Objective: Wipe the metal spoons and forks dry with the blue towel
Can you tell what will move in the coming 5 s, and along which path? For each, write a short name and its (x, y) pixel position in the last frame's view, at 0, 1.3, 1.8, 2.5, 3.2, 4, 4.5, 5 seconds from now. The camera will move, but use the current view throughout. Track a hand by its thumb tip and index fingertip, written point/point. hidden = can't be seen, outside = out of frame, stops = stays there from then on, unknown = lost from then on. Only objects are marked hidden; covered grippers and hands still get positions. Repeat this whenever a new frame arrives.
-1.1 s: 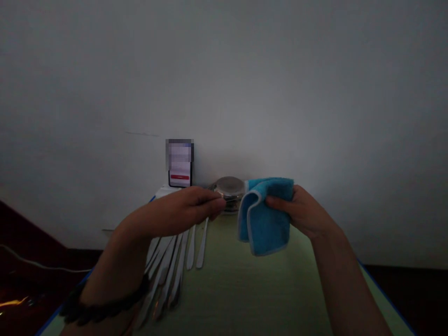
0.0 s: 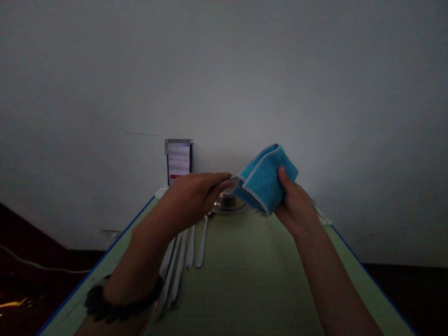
blue towel: (266, 179) (263, 218) (255, 192) (250, 242) (242, 253) stops
metal spoon: (234, 178) (228, 200) (222, 191) (237, 176) (268, 189) (304, 201) (303, 210) (301, 211)
left hand: (230, 186)/(232, 179) (219, 202)/(215, 217) (219, 186)/(217, 206) (223, 178)/(219, 199) (258, 210)/(254, 211) (279, 220)/(276, 222) (276, 227)/(273, 222) (276, 227)/(273, 221)
right hand: (279, 167)/(267, 168) (255, 214)/(248, 207) (260, 181)/(257, 172) (251, 222)/(239, 198) (269, 178)/(263, 190) (302, 206)/(301, 202) (297, 209)/(297, 204) unknown

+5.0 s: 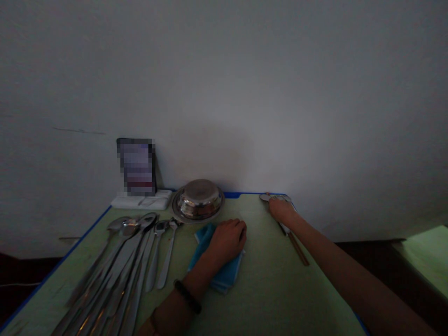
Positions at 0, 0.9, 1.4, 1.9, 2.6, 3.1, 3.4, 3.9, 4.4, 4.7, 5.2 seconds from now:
blue towel: (218, 259) (218, 259) (218, 259) (218, 259) (218, 259) (218, 259) (208, 263) (227, 254) (239, 221) (246, 200) (217, 214)
metal spoon: (272, 214) (259, 217) stops
metal spoon: hidden hidden hidden hidden hidden hidden (155, 252) (145, 239) (141, 241) (156, 223) (168, 226)
left hand: (247, 236)/(245, 229) (207, 242)/(209, 243) (139, 246)/(142, 242) (164, 257)/(159, 256) (167, 248)/(160, 242) unknown

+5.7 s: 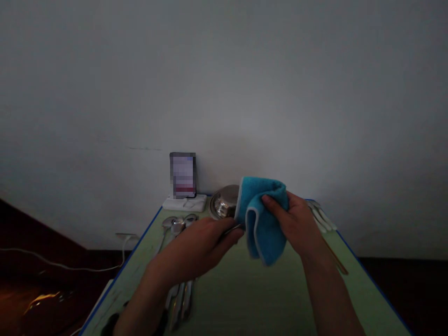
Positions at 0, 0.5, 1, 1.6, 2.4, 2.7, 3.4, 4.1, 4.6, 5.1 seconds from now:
blue towel: (262, 216) (261, 246) (279, 233) (263, 242) (268, 250) (268, 251) (267, 251) (268, 251) (276, 256) (272, 254)
metal spoon: (237, 226) (228, 228) (238, 218) (240, 224) (241, 229) (245, 230) (244, 232) (243, 232) (242, 236) (242, 236)
left hand: (240, 231)/(237, 241) (221, 233)/(225, 228) (217, 223)/(219, 217) (230, 227)/(233, 222) (233, 232)/(232, 225) (235, 232)/(237, 227) (234, 230)/(226, 242) (232, 227)/(224, 242) (234, 231)/(229, 241) (233, 232)/(224, 244)
right hand: (262, 198)/(261, 204) (253, 240)/(250, 232) (269, 219)/(269, 218) (257, 238)/(261, 241) (258, 242)/(260, 243) (259, 240)/(262, 242) (257, 243)/(260, 242) (261, 256)/(253, 234) (260, 237)/(266, 245) (260, 258)/(258, 247)

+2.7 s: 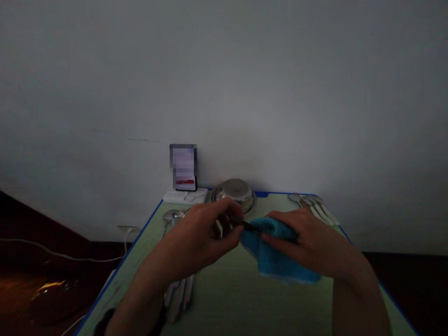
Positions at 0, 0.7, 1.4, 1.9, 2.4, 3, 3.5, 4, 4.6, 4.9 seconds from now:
blue towel: (277, 250) (275, 250) (275, 250) (284, 256) (280, 254) (286, 257) (280, 257) (276, 250) (268, 247) (268, 246)
metal spoon: (250, 228) (249, 229) (248, 230) (247, 233) (247, 234) (249, 233) (247, 239) (240, 228) (234, 237) (233, 236)
left hand: (240, 229)/(242, 224) (239, 227)/(231, 239) (238, 225)/(229, 239) (239, 229)/(233, 238) (239, 230)/(229, 241) (243, 229)/(232, 243) (245, 237)/(235, 248) (253, 245)/(242, 233) (239, 246)/(228, 254) (244, 244)/(232, 253)
right hand: (265, 238)/(267, 239) (263, 241)/(266, 240) (268, 254)/(258, 231) (267, 236)/(272, 243) (267, 257)/(263, 245) (265, 250)/(260, 240) (258, 238)/(266, 248) (250, 228)/(256, 237) (263, 250)/(260, 234) (266, 257)/(256, 232)

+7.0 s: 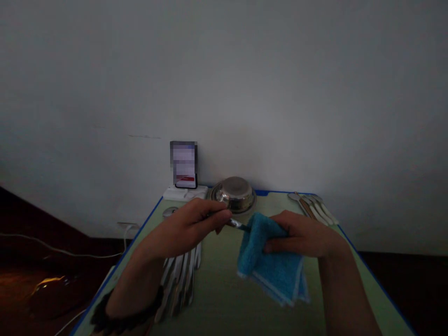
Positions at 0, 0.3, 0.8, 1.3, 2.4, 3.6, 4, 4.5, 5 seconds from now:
blue towel: (272, 259) (268, 238) (282, 174) (276, 187) (269, 246) (274, 245) (274, 245) (273, 244) (270, 245)
metal spoon: (237, 224) (239, 215) (262, 215) (249, 213) (243, 223) stops
left hand: (231, 216)/(223, 233) (230, 210)/(224, 226) (260, 230)/(247, 249) (248, 219)/(235, 238) (245, 224)/(231, 238) (230, 218)/(230, 221) (230, 218)/(230, 222) (234, 220)/(232, 223) (234, 224)/(232, 229)
right hand: (266, 251)/(262, 252) (265, 229)/(262, 227) (289, 174)/(280, 168) (280, 192)/(278, 180) (260, 244)/(266, 249) (265, 244)/(271, 250) (265, 245)/(275, 251) (264, 246)/(273, 251) (261, 246)/(269, 251)

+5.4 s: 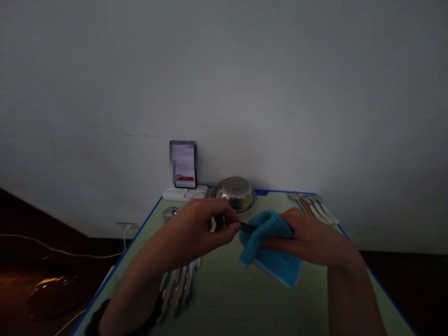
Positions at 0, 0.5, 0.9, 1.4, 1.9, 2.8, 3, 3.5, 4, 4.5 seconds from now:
blue towel: (270, 246) (268, 246) (267, 246) (267, 247) (266, 247) (264, 249) (273, 248) (287, 234) (283, 214) (279, 237)
metal spoon: (246, 227) (246, 228) (246, 229) (246, 229) (245, 228) (241, 229) (236, 226) (238, 219) (243, 217) (241, 232)
right hand: (262, 247)/(269, 251) (260, 247)/(265, 249) (258, 247)/(266, 250) (257, 247)/(263, 247) (258, 248)/(262, 247) (255, 249)/(259, 250) (262, 246)/(265, 248) (277, 230)/(270, 224) (276, 205)/(279, 212) (269, 218)/(270, 227)

